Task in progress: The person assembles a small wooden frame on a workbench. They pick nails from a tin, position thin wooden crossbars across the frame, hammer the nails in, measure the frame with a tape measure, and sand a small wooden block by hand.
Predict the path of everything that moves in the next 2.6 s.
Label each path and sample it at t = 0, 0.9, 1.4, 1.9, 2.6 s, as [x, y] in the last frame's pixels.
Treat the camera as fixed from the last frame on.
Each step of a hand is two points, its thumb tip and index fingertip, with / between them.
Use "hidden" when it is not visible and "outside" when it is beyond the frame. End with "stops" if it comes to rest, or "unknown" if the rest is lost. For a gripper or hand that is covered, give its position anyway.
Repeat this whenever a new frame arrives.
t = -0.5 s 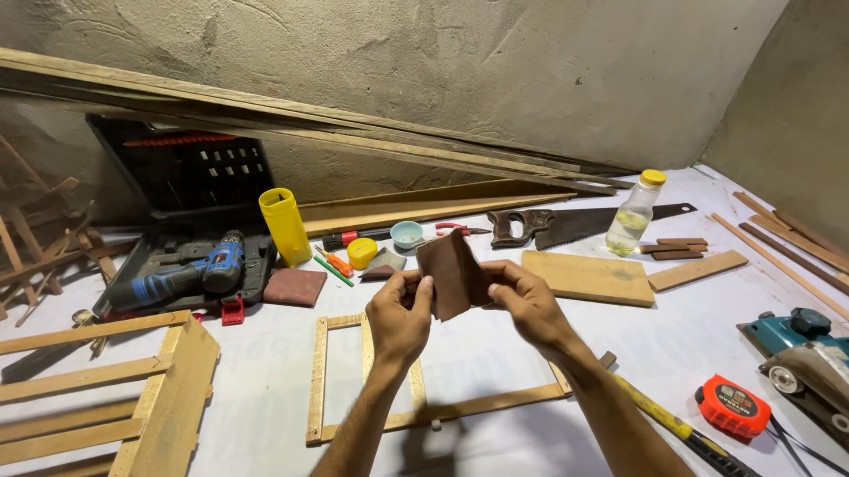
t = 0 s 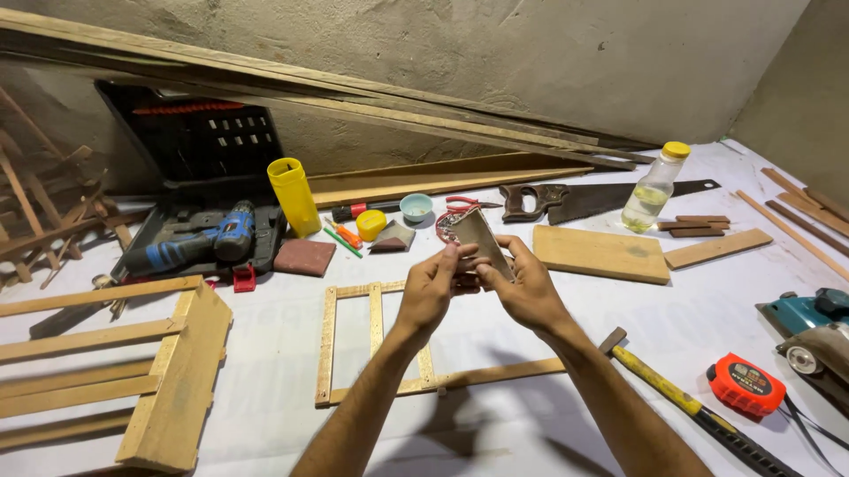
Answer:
brown folded sandpaper sheet: [475, 245] [424, 342] [421, 313] [429, 363] [422, 311]
left hand: [454, 248]/[477, 247] [407, 363]/[415, 335] [409, 325]/[411, 318] [418, 383]/[416, 373] [407, 328]/[408, 330]
right hand: [478, 268]/[480, 242] [448, 360]/[427, 334] [448, 329]/[419, 307] [460, 391]/[431, 360] [461, 334]/[421, 308]

